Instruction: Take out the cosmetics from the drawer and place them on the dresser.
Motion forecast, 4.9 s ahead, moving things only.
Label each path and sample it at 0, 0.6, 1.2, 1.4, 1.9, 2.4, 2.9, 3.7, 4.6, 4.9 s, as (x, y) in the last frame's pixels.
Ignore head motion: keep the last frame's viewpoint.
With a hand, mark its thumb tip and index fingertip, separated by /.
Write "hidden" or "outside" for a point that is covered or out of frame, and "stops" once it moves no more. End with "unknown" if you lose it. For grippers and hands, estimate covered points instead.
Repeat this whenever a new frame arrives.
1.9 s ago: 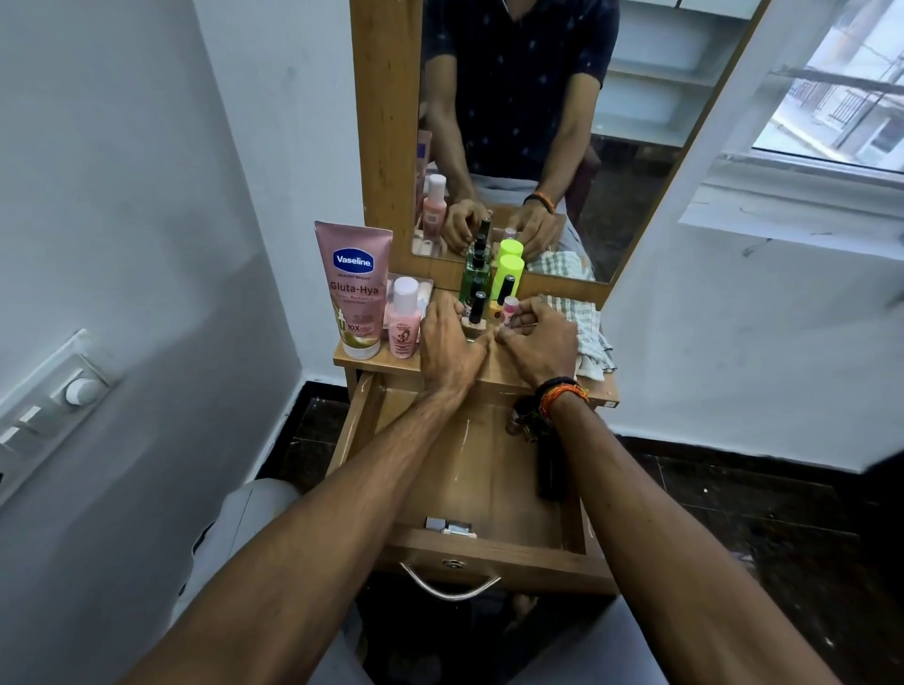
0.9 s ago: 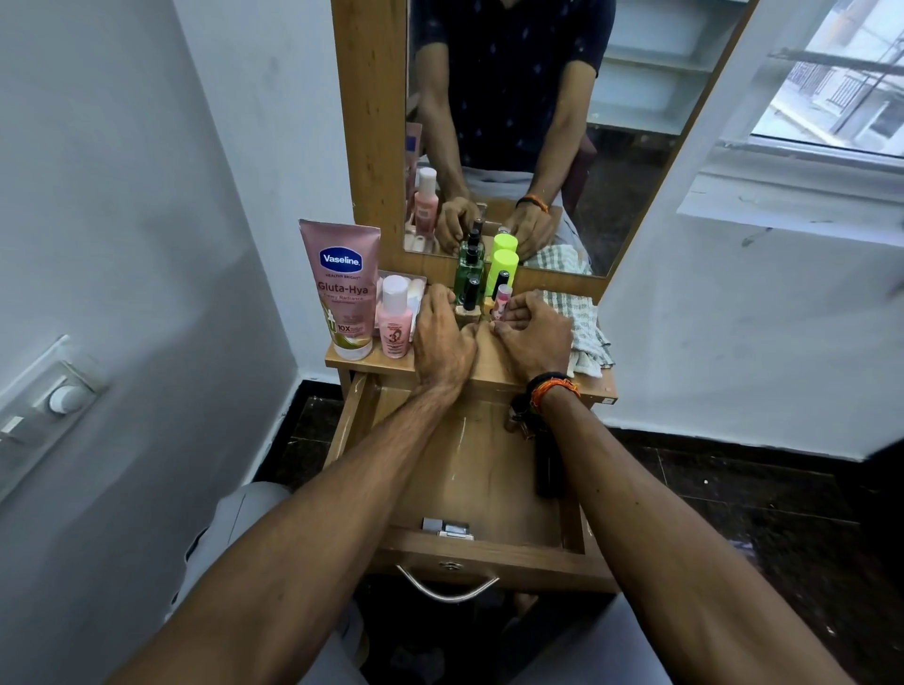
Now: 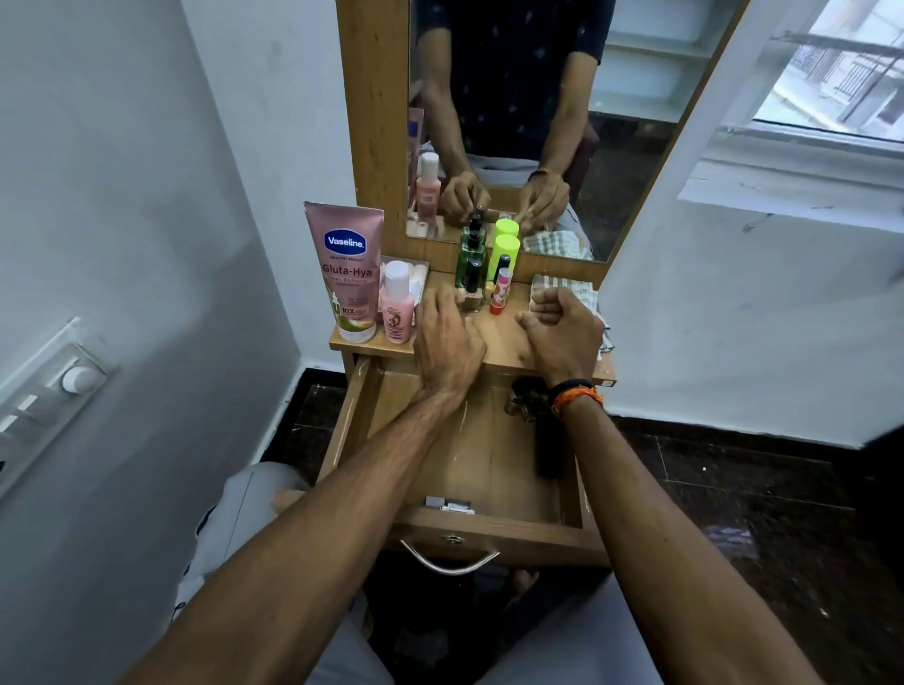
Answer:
small glass bottle with white-banded cap: (446, 503) (446, 503) (446, 503) (442, 500) (458, 454) (463, 396) (462, 350) (470, 314) (469, 302) (470, 301)
black cosmetic tube with pink top: (547, 448) (547, 448) (529, 440) (514, 448) (506, 423) (517, 397) (529, 361) (514, 311) (500, 302) (500, 301)
left hand: (468, 320)/(460, 301) (478, 461)/(486, 449) (446, 499)/(456, 494) (442, 501)/(445, 494) (464, 467)/(465, 451) (468, 410)/(475, 391) (477, 368)/(466, 341) (480, 326)/(469, 305) (471, 317)/(462, 291) (472, 319)/(461, 292)
right hand: (518, 314)/(533, 303) (547, 426)/(545, 427) (537, 440)/(541, 435) (513, 450)/(527, 449) (499, 436)/(501, 428) (514, 412)/(509, 398) (523, 372)/(524, 362) (500, 319)/(521, 304) (489, 326)/(506, 309) (489, 324)/(508, 308)

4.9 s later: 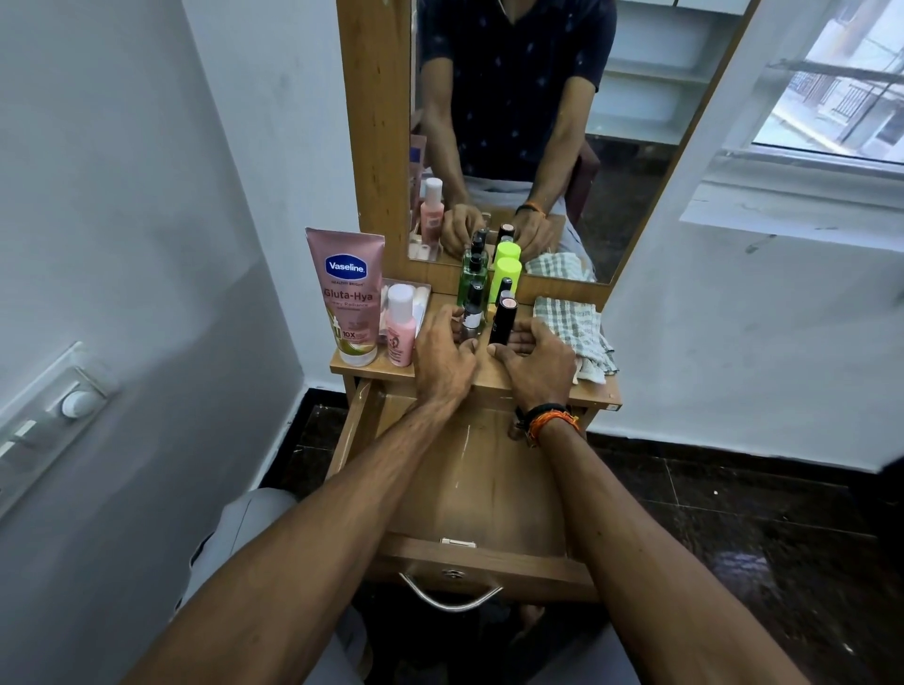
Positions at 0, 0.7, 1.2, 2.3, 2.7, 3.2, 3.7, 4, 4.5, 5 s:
small glass bottle with dark grey cap: (519, 425) (519, 425) (519, 425) (511, 422) (514, 421) (506, 426) (497, 390) (482, 359) (467, 344) (471, 337)
small glass bottle with shiny cap: hidden hidden hidden (545, 422) (543, 422) (564, 430) (546, 395) (521, 360) (503, 344) (500, 340)
left hand: (474, 341)/(463, 315) (476, 347)/(462, 320) (481, 363)/(473, 343) (516, 445)/(512, 416) (524, 437)/(509, 411) (518, 446)/(509, 436) (509, 411)/(499, 398) (496, 372)/(482, 364) (480, 354)/(464, 334) (481, 355)/(464, 334)
right hand: (491, 347)/(510, 330) (490, 350)/(511, 334) (530, 361)/(538, 350) (546, 433)/(550, 425) (547, 429)/(553, 422) (542, 447)/(553, 426) (541, 397)/(562, 372) (511, 362)/(535, 330) (495, 350)/(517, 325) (495, 359)/(514, 337)

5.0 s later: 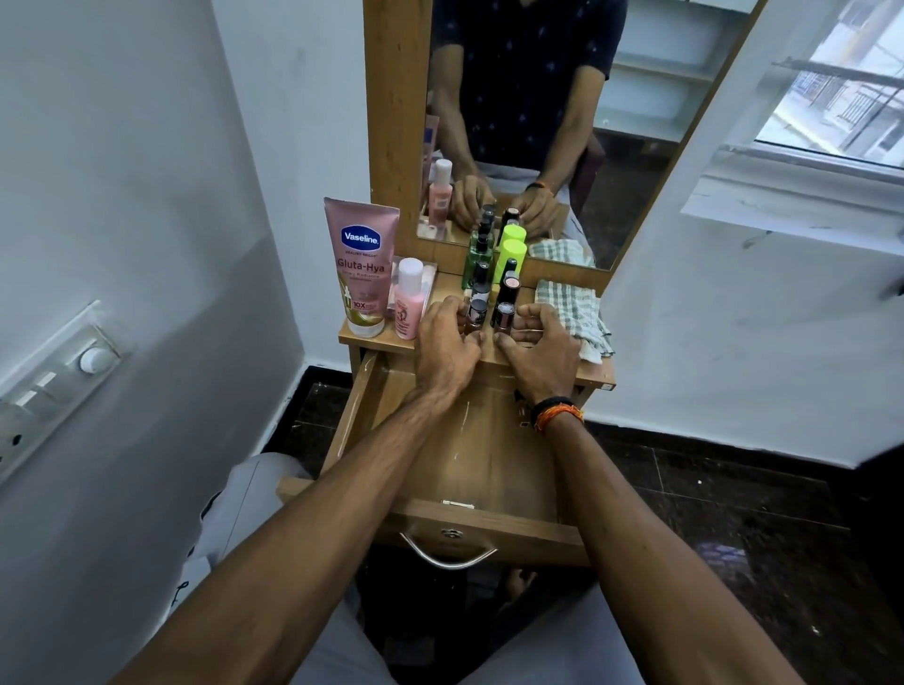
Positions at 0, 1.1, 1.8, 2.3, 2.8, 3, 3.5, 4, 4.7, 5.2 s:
slim pink nail polish with black cap: (524, 414) (524, 414) (524, 414) (524, 414) (524, 414) (523, 411) (520, 402) (524, 408) (509, 409) (502, 407)
left hand: (484, 332)/(468, 311) (479, 336)/(467, 313) (480, 343)/(469, 323) (498, 397)/(493, 396) (505, 416)/(518, 398) (501, 411)/(510, 394) (523, 420)/(528, 390) (529, 419)/(513, 411) (515, 402)/(513, 404) (513, 396)/(506, 402)
right hand: (497, 336)/(517, 315) (494, 335)/(515, 320) (509, 343)/(525, 328) (565, 392)/(570, 391) (532, 421)/(546, 402) (524, 407)/(547, 401) (544, 425)/(555, 412) (556, 430)/(563, 419) (559, 402)/(569, 389) (548, 383)/(547, 395)

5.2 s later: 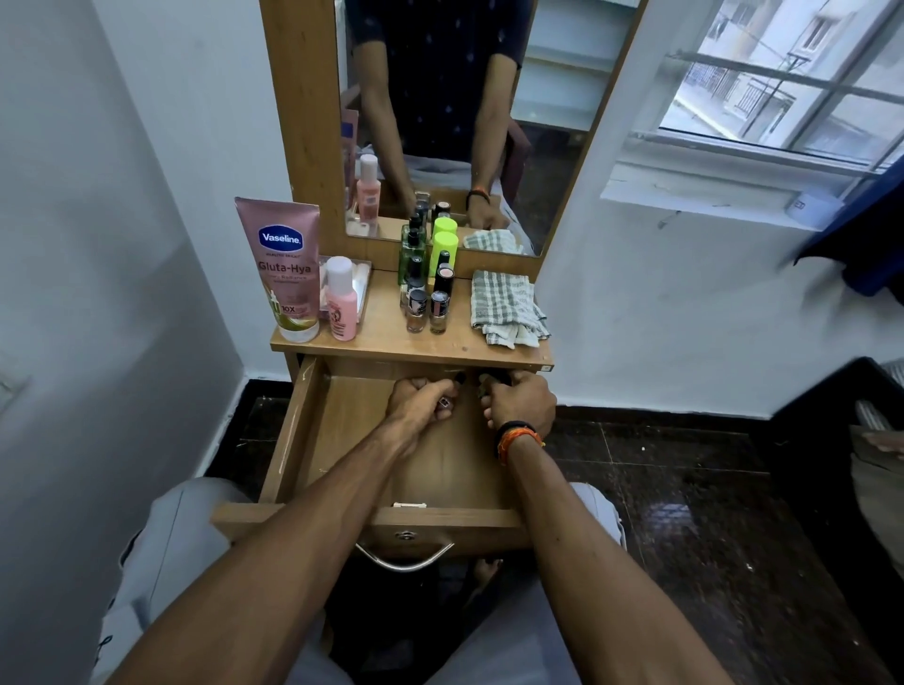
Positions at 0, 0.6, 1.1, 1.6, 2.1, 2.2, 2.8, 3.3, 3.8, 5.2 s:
slim pink nail polish with black cap: (448, 398) (442, 398) (444, 392) (438, 372) (405, 333) stops
lime green nail polish with black cap: (490, 384) (483, 389) (468, 413) (479, 389) (451, 324) (446, 328) stops
left hand: (458, 387)/(454, 393) (449, 390)/(444, 397) (448, 395)/(432, 399) (444, 377)/(425, 379) (419, 337)/(415, 323) (420, 337)/(414, 323) (418, 342)/(411, 326) (416, 331)/(405, 311) (418, 343)/(402, 318) (416, 337)/(407, 311)
right hand: (491, 370)/(490, 382) (497, 372)/(496, 383) (472, 389)/(477, 391) (488, 364)/(497, 365) (455, 295)/(467, 299) (449, 299)/(461, 303) (442, 321)/(459, 310) (443, 327)/(461, 320) (440, 338)/(457, 326) (442, 341)/(458, 330)

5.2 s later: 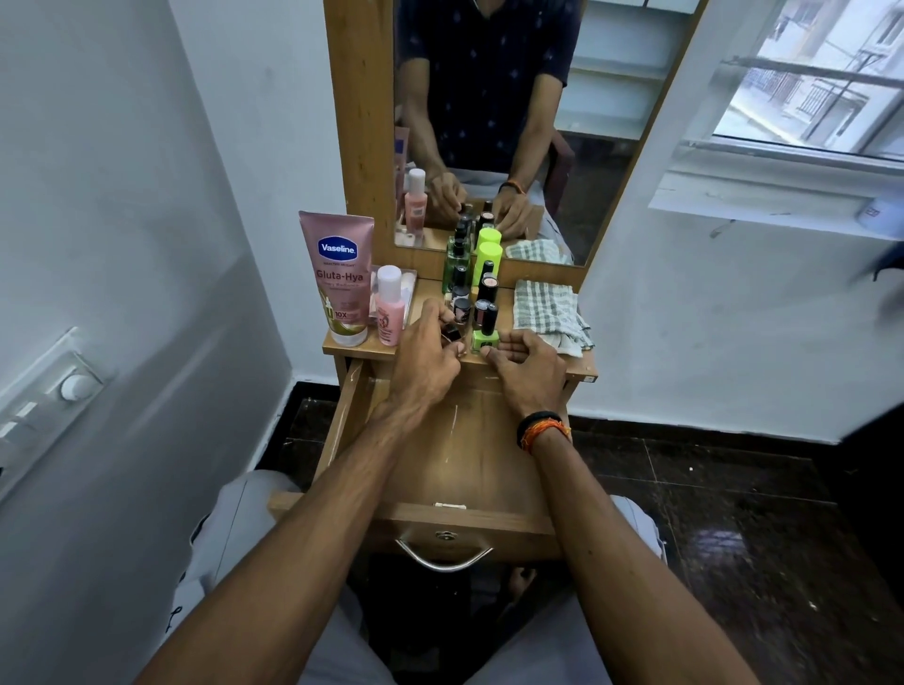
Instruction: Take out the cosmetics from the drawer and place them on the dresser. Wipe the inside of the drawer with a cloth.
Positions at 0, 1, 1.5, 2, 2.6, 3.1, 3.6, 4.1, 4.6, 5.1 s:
green and white checked cloth: (551, 315) (551, 315) (551, 315) (551, 315) (551, 315) (551, 315) (551, 315) (545, 307) (548, 312) (494, 394)
left hand: (459, 344)/(451, 319) (456, 344)/(450, 331) (455, 343)/(449, 329) (450, 345)/(449, 328) (450, 343)/(445, 327) (445, 347)/(444, 333) (448, 388)/(443, 379) (435, 409)/(431, 402) (440, 419)/(436, 412) (442, 431)/(438, 423)
right hand: (485, 349)/(500, 338) (486, 350)/(501, 338) (482, 350)/(496, 339) (481, 351)/(497, 339) (482, 350)/(496, 339) (481, 350)/(496, 340) (541, 341)/(543, 330) (525, 330)/(539, 311) (548, 322)/(560, 309) (488, 410)/(496, 396)

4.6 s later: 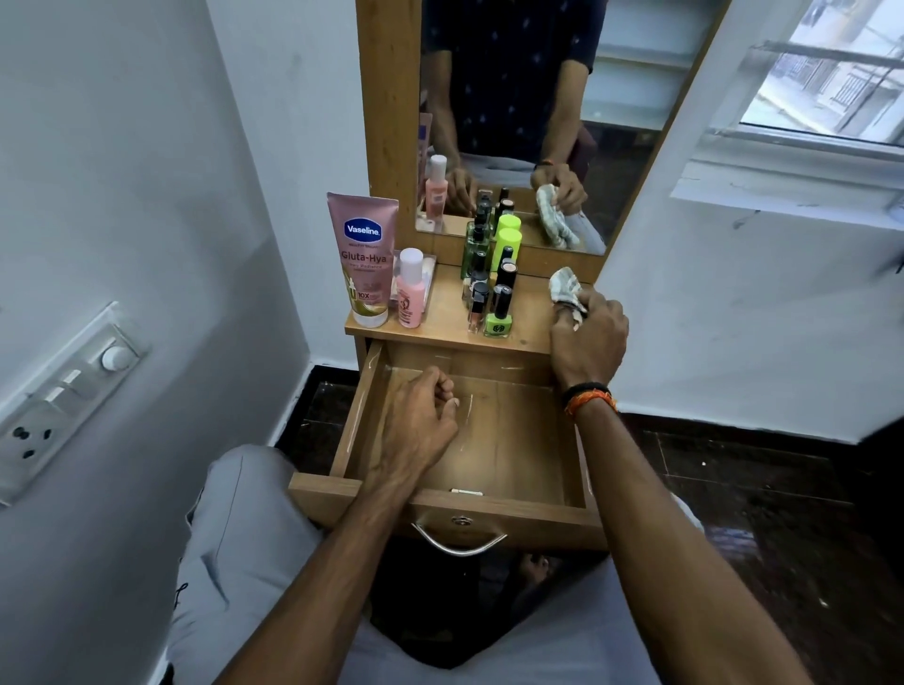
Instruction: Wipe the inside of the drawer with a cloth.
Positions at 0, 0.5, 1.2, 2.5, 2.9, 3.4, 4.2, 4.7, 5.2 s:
green and white checked cloth: (568, 294) (515, 371) (482, 422) (405, 415) (377, 467) (394, 463) (417, 453) (504, 475) (510, 420)
left hand: (457, 399)/(453, 392) (459, 410)/(455, 403) (400, 414)/(399, 400) (342, 432)/(353, 389) (344, 426)/(354, 386) (343, 431)/(351, 389) (360, 439)/(368, 397) (366, 436)/(364, 391) (374, 433)/(369, 391)
right hand: (565, 308)/(578, 295) (504, 392)/(512, 379) (464, 447)/(470, 422) (395, 438)/(402, 398) (362, 480)/(372, 437) (403, 487)/(390, 461) (429, 483)/(406, 454) (496, 470)/(511, 435) (507, 445)/(506, 392)

